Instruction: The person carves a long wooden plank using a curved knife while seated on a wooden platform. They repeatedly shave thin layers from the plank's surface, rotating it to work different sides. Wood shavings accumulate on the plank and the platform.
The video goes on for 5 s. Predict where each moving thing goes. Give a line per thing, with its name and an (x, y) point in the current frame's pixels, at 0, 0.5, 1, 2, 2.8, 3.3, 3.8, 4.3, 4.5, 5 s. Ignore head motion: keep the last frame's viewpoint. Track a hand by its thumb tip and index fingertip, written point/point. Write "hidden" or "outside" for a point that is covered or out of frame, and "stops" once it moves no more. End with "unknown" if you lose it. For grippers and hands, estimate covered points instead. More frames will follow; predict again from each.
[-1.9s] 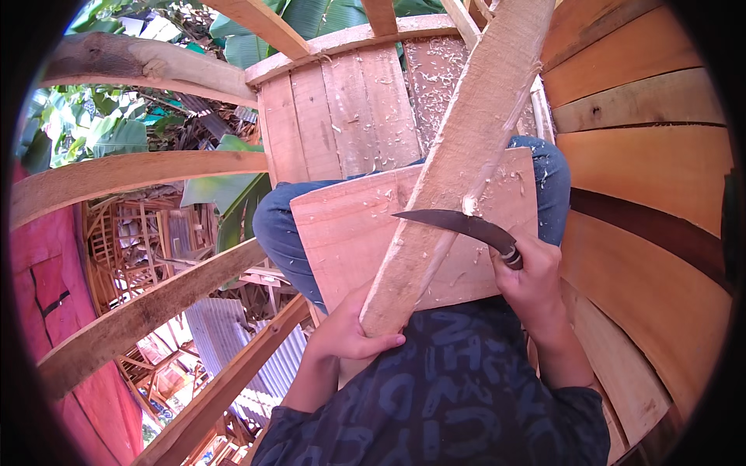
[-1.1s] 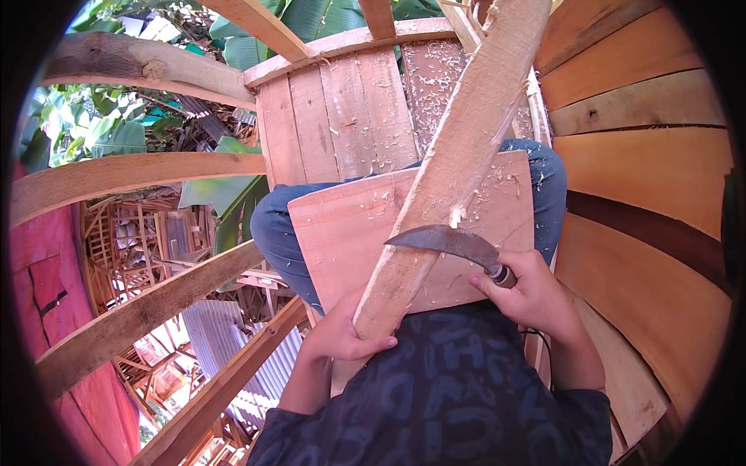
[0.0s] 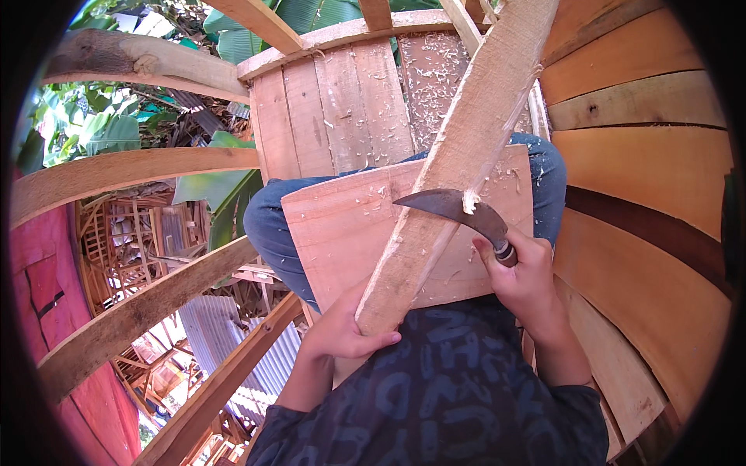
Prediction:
curved knife: (469, 211) (457, 229) (469, 214) (479, 208) (477, 205) (440, 259) (470, 225) (481, 205) (486, 199) (487, 218)
right hand: (477, 249)/(483, 238) (467, 264)/(473, 255) (492, 237)/(503, 235) (499, 233)/(510, 232) (491, 233)/(500, 226) (461, 273)/(469, 263) (469, 266)/(475, 265) (472, 254)/(479, 254) (483, 238)/(491, 240) (480, 265)/(490, 269)

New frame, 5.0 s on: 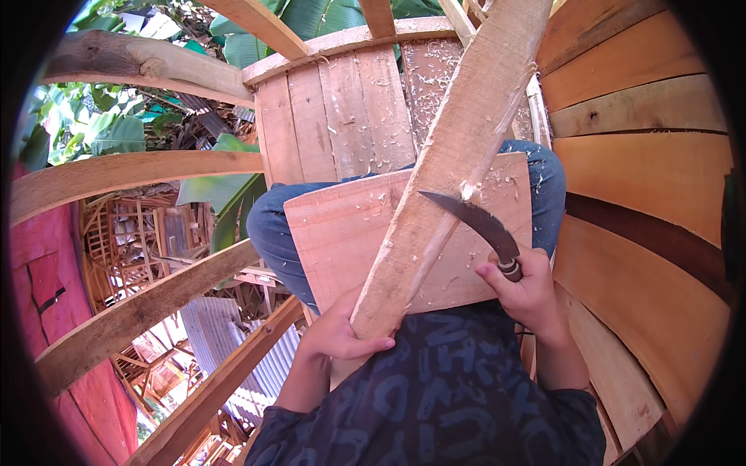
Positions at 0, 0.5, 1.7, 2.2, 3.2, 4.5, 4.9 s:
long wooden plank: (456, 161) (489, 164) (467, 164) (479, 165) (460, 166) (497, 118) (350, 107)
curved knife: (483, 223) (483, 227) (482, 223) (491, 223) (570, 173) (569, 176) (569, 191)
flat rectangular wooden board: (407, 239) (407, 239) (407, 239) (407, 239) (407, 239) (429, 250) (427, 240)
left hand: (391, 347)/(401, 301) (399, 348)/(404, 312) (391, 350)/(401, 310) (392, 354)/(403, 310) (391, 350)/(396, 314) (420, 324)/(407, 257) (352, 313)/(320, 270)
right hand: (475, 269)/(486, 273) (474, 303)/(486, 309) (476, 278)/(484, 284) (479, 299)/(491, 307) (531, 232)/(531, 249) (538, 213)/(525, 211) (549, 222)/(543, 215)

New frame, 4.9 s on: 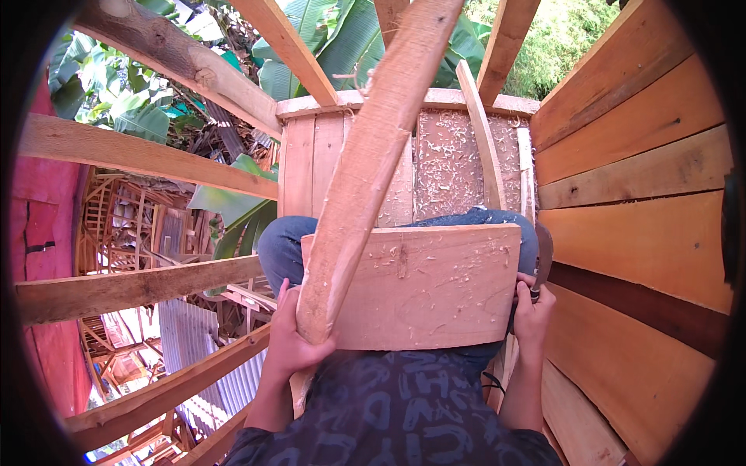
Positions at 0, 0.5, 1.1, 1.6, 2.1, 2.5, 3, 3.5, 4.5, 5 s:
long wooden plank: (367, 163) (325, 148) (450, 171) (466, 191) (471, 195) (515, 224) (473, 201) (508, 188) (464, 174) (468, 181)
curved knife: (543, 256) (535, 249) (477, 274) (453, 259) (441, 282) (604, 174) (467, 243) (501, 234) (445, 263) (435, 273)
flat rectangular wooden board: (411, 288) (406, 275) (388, 269) stops
left hand: (336, 333)/(316, 292) (329, 323)/(305, 272) (364, 345)/(354, 304) (368, 351)/(362, 312) (367, 348)/(360, 313) (370, 356)/(362, 324) (377, 349)/(360, 312) (392, 335)/(378, 294) (399, 306)/(385, 271) (396, 313)/(378, 280)
right hand: (521, 283)/(517, 276) (510, 280)/(506, 267) (465, 288)/(473, 281) (454, 267)/(492, 274) (441, 294)/(479, 299) (600, 190)/(595, 232) (415, 269)/(415, 269) (446, 251)/(447, 257) (445, 274)/(490, 279) (439, 283)/(476, 290)

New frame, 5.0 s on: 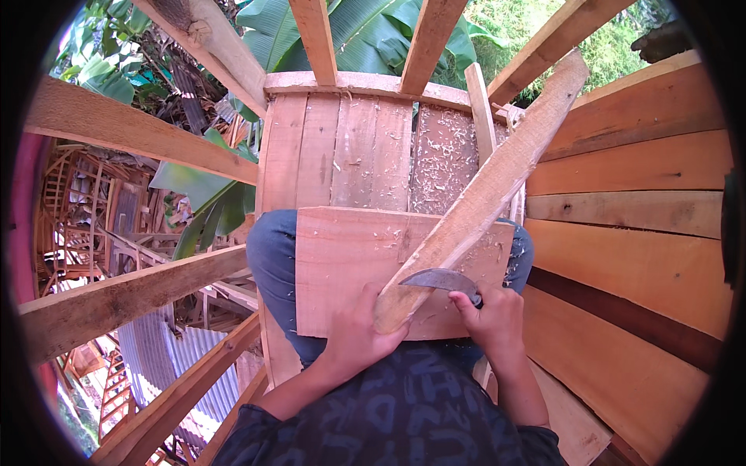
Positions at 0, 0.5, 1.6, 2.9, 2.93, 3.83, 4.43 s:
long wooden plank: (491, 192) (485, 194) (491, 189) (488, 197) (492, 197) (510, 208) (493, 195)
curved knife: (446, 280) (470, 260) (594, 214) (487, 272) (475, 271) (516, 239) (447, 288)
left hand: (407, 320)/(389, 286) (411, 317)/(393, 279) (401, 323)/(384, 289) (408, 322)/(390, 287) (409, 323)/(390, 287) (402, 336)/(387, 301) (409, 326)/(392, 296)
right hand: (455, 291)/(484, 297) (466, 273)/(507, 277) (590, 223)/(587, 260) (468, 285)/(469, 274) (455, 288)/(457, 275) (493, 255)/(475, 270) (446, 301)/(484, 304)

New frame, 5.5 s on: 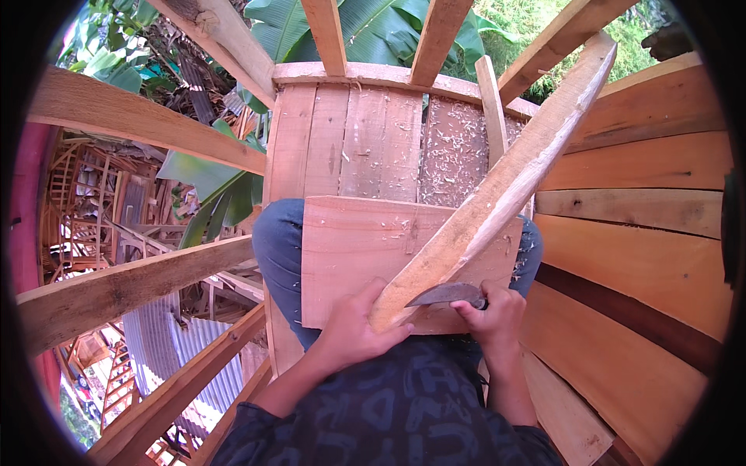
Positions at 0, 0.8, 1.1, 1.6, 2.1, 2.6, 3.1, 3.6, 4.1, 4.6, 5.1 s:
long wooden plank: (507, 190) (509, 193) (493, 192) (510, 202) (511, 197) (524, 196) (518, 197) (523, 192) (511, 188) (536, 192) (560, 206)
curved knife: (452, 292) (588, 255) (512, 224) (504, 245) (504, 241) (454, 288) (504, 258) (444, 301) (476, 257) (577, 189) (482, 283)
left hand: (409, 326)/(396, 294) (409, 328)/(393, 298) (400, 332)/(386, 300) (407, 333)/(391, 303) (404, 333)/(388, 302) (400, 337)/(385, 307) (390, 341)/(380, 307) (393, 340)/(382, 308) (400, 334)/(385, 304) (404, 335)/(390, 304) (406, 338)/(392, 307)
right hand: (447, 302)/(489, 303) (581, 263)/(581, 292) (516, 236)/(535, 260) (500, 259)/(532, 277) (503, 257)/(515, 263) (485, 276)/(499, 281) (501, 280)/(509, 279) (478, 292)/(495, 292) (478, 278)/(491, 276) (525, 240)/(529, 257) (508, 271)/(516, 272)

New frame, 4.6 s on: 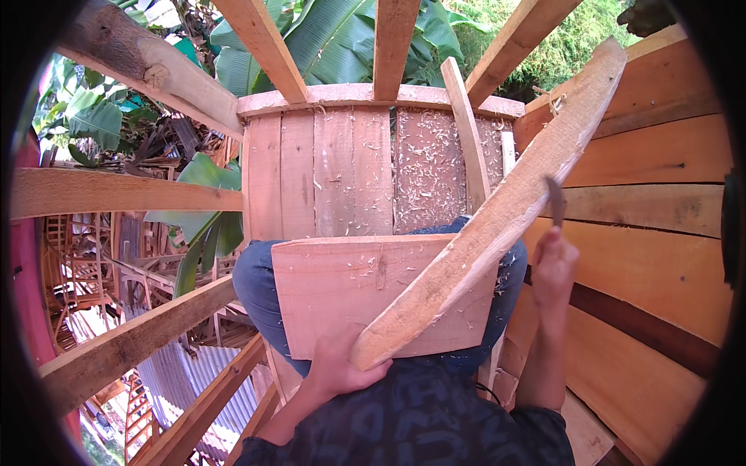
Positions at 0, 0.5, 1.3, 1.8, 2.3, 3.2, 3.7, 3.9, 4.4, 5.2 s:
long wooden plank: (513, 207) (540, 221) (523, 213) (521, 210) (509, 202) (492, 177) (495, 175) (487, 175) (482, 185) (490, 188)
curved knife: (556, 204) (458, 312) (502, 273) (469, 295) (498, 258) (475, 252) (469, 256) (401, 324) (479, 236) (487, 237)
left hand: (388, 364)/(372, 335) (390, 367)/(374, 338) (391, 365)/(374, 336) (390, 363)/(374, 334) (389, 360)/(372, 331) (381, 357)/(366, 328) (380, 355)/(364, 322) (381, 356)/(366, 322) (384, 353)/(367, 326) (388, 356)/(369, 329)
right hand: (499, 266)/(509, 278) (482, 301)/(494, 296) (492, 296)/(500, 300) (471, 306)/(485, 305) (486, 281)/(490, 284) (471, 281)/(480, 281) (456, 288)/(462, 283) (429, 314)/(440, 303) (465, 276)/(474, 287) (468, 279)/(478, 291)

